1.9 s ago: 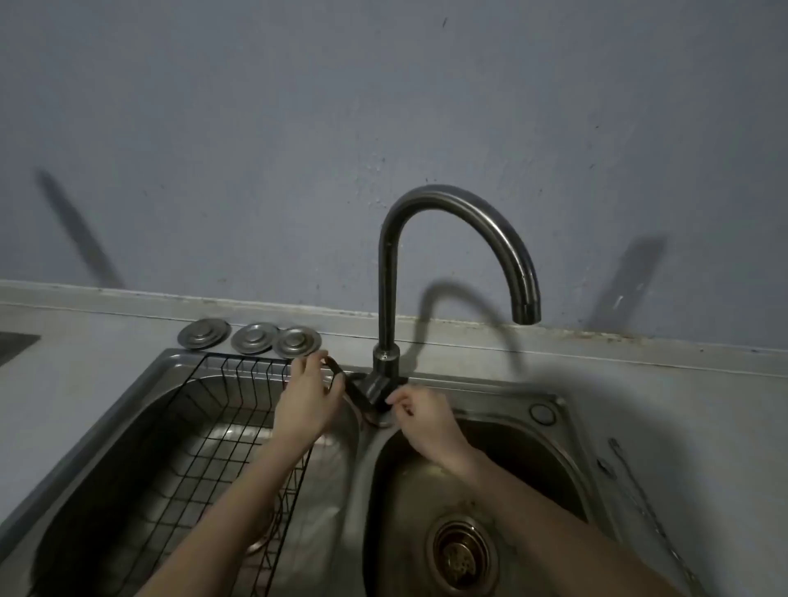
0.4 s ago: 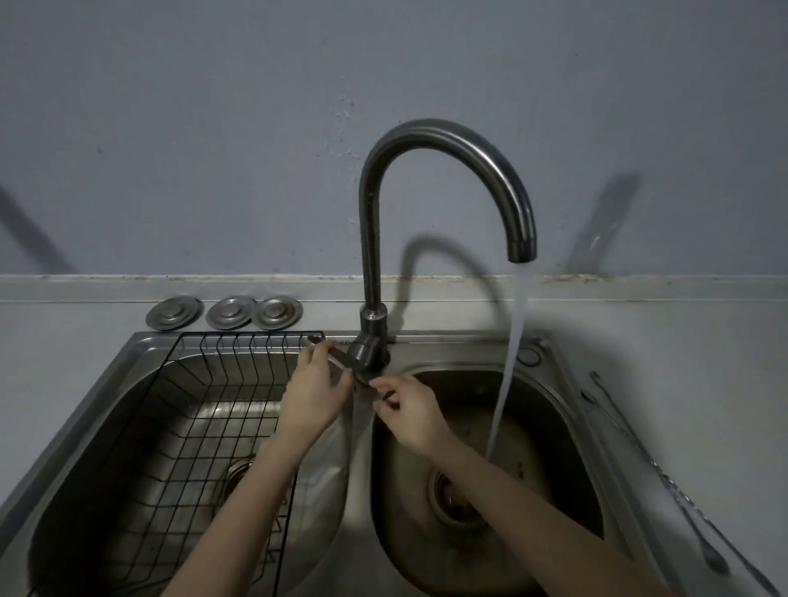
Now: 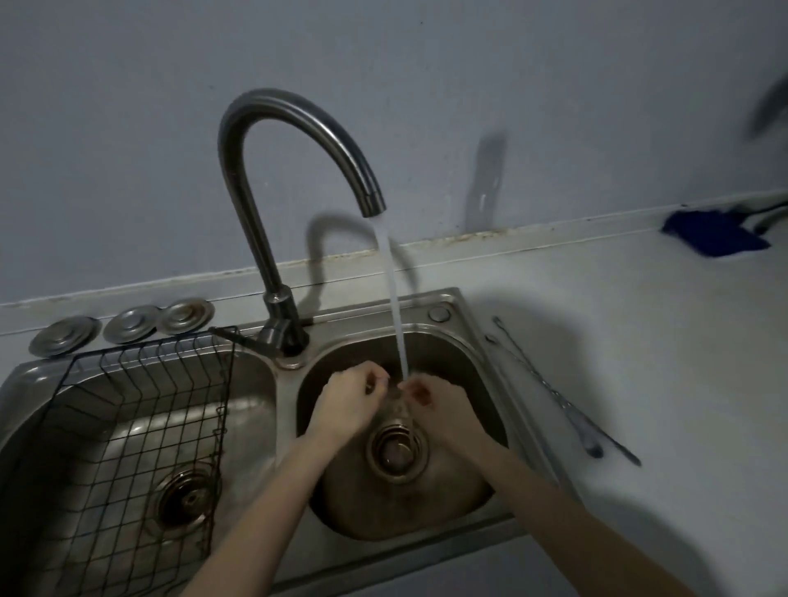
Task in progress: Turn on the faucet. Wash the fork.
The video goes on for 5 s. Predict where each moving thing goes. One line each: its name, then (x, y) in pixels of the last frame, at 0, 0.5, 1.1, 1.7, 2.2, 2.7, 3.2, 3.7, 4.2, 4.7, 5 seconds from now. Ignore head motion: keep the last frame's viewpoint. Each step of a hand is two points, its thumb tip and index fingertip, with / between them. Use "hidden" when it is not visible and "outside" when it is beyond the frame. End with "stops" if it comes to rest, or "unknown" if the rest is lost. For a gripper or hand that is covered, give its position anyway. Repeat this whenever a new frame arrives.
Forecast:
twisted metal bar spoon with fork end: (557, 394) (557, 394) (556, 394) (558, 378) (447, 357) (408, 371) (408, 371) (397, 367) (396, 360) (405, 351) (403, 350)
left hand: (388, 375)/(393, 377) (541, 384)/(540, 398) (551, 385)/(555, 407) (549, 366)/(563, 388) (437, 336)/(448, 345) (401, 319)/(413, 320) (390, 297)/(407, 294) (371, 369)/(385, 371) (390, 351)/(384, 353) (400, 332)/(406, 327) (402, 347)/(404, 335)
right hand: (409, 393)/(401, 388) (555, 390)/(557, 381) (567, 389)/(562, 389) (560, 371)/(559, 375) (448, 368)/(445, 361) (406, 386)/(396, 382) (410, 400)/(406, 415) (420, 353)/(404, 359) (380, 324)/(390, 350) (387, 297)/(383, 314) (391, 294)/(392, 311)

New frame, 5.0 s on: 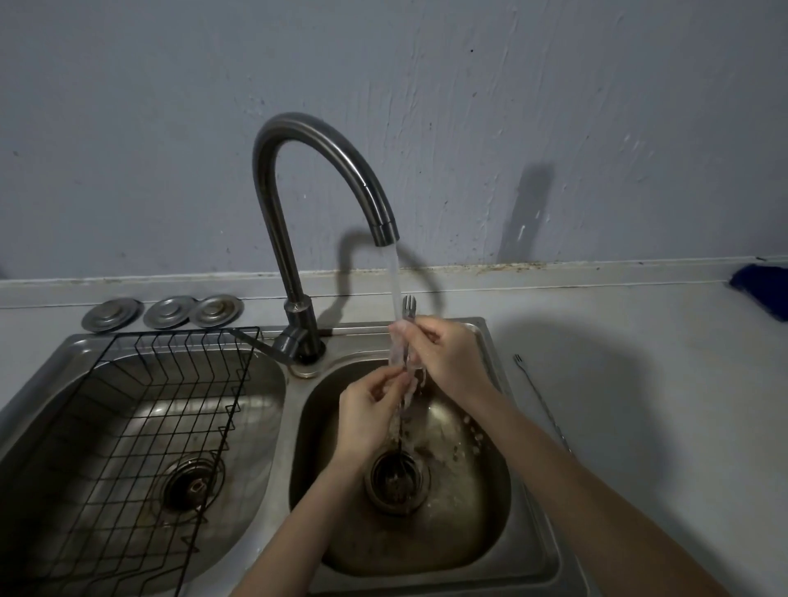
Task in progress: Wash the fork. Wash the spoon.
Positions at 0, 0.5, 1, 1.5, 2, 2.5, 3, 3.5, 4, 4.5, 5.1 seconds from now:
twisted metal bar spoon with fork end: (405, 382) (395, 379) (400, 351) (400, 349) (412, 398) (415, 384) (403, 437) (420, 494) (416, 512) stops
left hand: (405, 377)/(411, 365) (413, 421)/(417, 445) (421, 396)/(432, 410) (422, 415)/(429, 436) (419, 429)/(431, 437) (417, 387)/(423, 404) (395, 445)/(400, 447) (406, 499)/(411, 494) (407, 507)/(412, 498) (520, 419)/(518, 419) (540, 415)/(535, 431)
right hand: (399, 322)/(399, 340) (383, 314)/(382, 344) (398, 365)/(391, 362) (394, 353)/(387, 351) (396, 354)/(389, 358) (394, 338)/(385, 335) (444, 398)/(438, 407) (456, 488)/(447, 482) (455, 499)/(447, 496) (546, 414)/(540, 407) (553, 429)/(558, 428)

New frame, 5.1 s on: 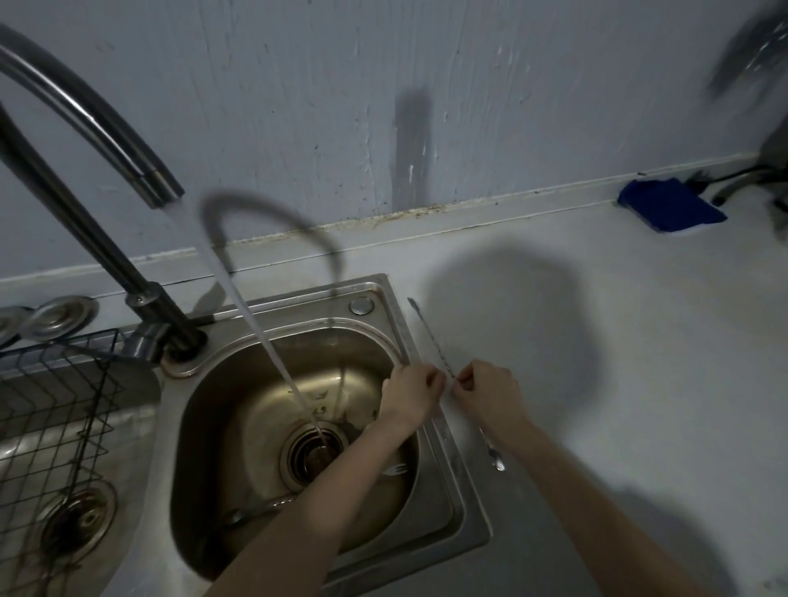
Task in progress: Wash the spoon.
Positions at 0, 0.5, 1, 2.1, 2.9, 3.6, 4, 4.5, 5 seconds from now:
twisted metal bar spoon with fork end: (454, 379) (313, 366) (284, 395) (280, 394) (276, 370) (289, 373) (299, 395) (329, 445) (335, 472)
left hand: (441, 368)/(440, 384) (303, 331)/(320, 334) (256, 310)/(274, 302) (267, 394)/(267, 385) (286, 361)/(301, 369) (290, 366)/(306, 358) (304, 406)/(316, 417) (315, 470)/(321, 461) (325, 482)/(330, 469)
right hand: (455, 379)/(461, 377) (319, 391)/(320, 387) (297, 419)/(298, 426) (293, 368)/(290, 380) (252, 336)/(258, 346) (268, 333)/(265, 329) (297, 348)/(295, 348) (339, 410)/(335, 412) (336, 465)/(333, 455)

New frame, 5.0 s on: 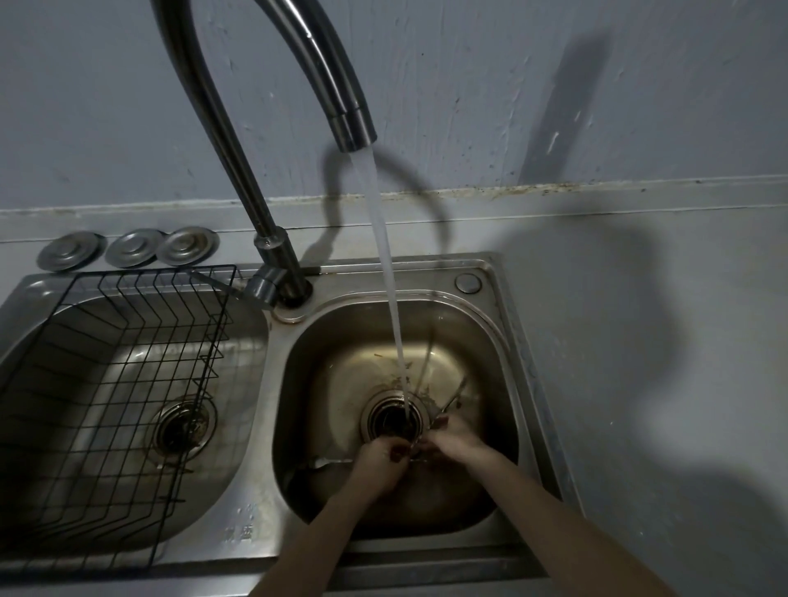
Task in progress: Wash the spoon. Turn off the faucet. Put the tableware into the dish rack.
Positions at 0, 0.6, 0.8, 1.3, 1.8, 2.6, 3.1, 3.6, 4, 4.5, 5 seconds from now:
twisted metal bar spoon with fork end: (415, 446) (398, 455) (398, 455) (398, 455) (398, 455) (398, 455) (398, 455) (403, 447) (401, 425) (271, 396) (89, 414)
left hand: (406, 454)/(410, 441) (367, 423)/(380, 417) (315, 386)/(329, 380) (198, 301)/(200, 300) (218, 269)/(227, 282) (242, 284)/(226, 278) (390, 421)/(384, 419) (399, 444)/(398, 442) (394, 423)/(399, 423) (253, 410)/(262, 410) (73, 425)/(88, 415)
right hand: (418, 440)/(417, 429) (401, 434)/(395, 422) (352, 411)/(344, 406) (251, 303)/(249, 292) (233, 286)/(239, 287) (296, 313)/(291, 304) (414, 403)/(426, 409) (408, 430)/(404, 444) (403, 400)/(397, 408) (267, 375)/(272, 371) (84, 392)/(95, 385)

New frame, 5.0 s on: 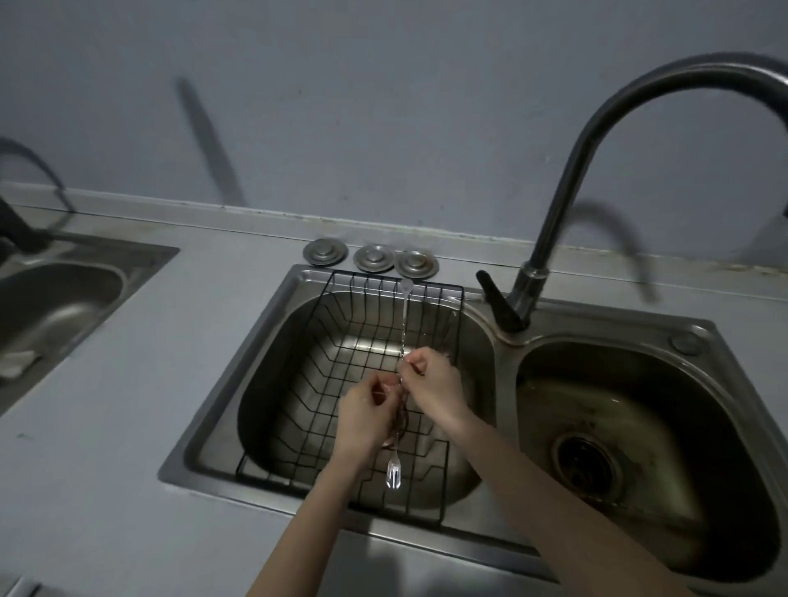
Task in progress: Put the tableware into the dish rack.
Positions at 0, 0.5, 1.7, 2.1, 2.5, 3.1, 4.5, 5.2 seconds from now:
twisted metal bar spoon with fork end: (597, 502) (597, 502) (597, 502) (597, 502) (597, 502) (588, 501) (423, 378) (393, 398)
twisted metal bar spoon with fork end: (401, 379) (353, 375) (346, 390) stops
left hand: (396, 384)/(399, 380) (346, 381)/(352, 373) (375, 382)/(380, 371) (511, 412)/(516, 406) (583, 471)/(574, 459) (572, 485)/(567, 479) (414, 394)/(420, 392) (386, 409)/(388, 406)
right hand: (403, 361)/(400, 358) (354, 362)/(350, 376) (388, 358)/(385, 354) (530, 398)/(518, 392) (623, 476)/(611, 473) (626, 498)/(614, 487) (421, 372)/(425, 359) (390, 391)/(390, 391)

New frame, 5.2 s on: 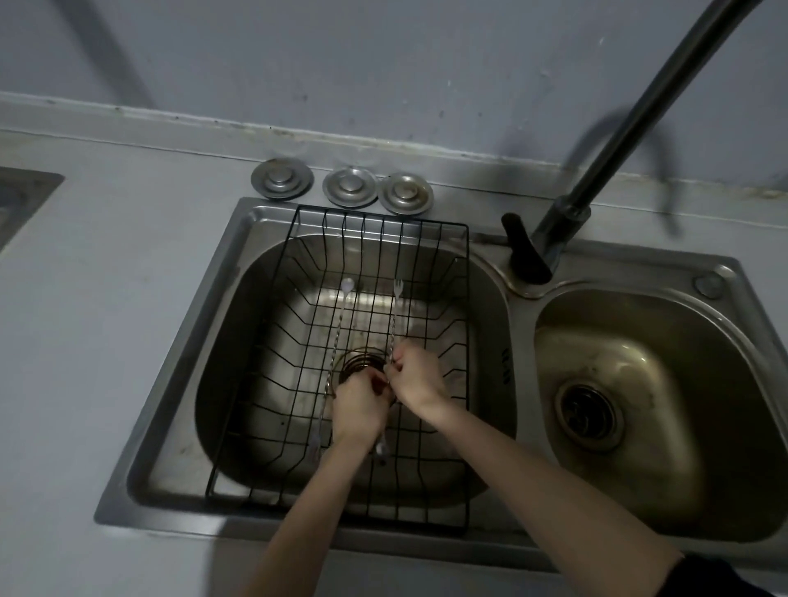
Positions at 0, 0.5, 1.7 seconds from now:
right hand: (388, 362)/(388, 363) (393, 364)/(392, 359) (398, 362)/(413, 375)

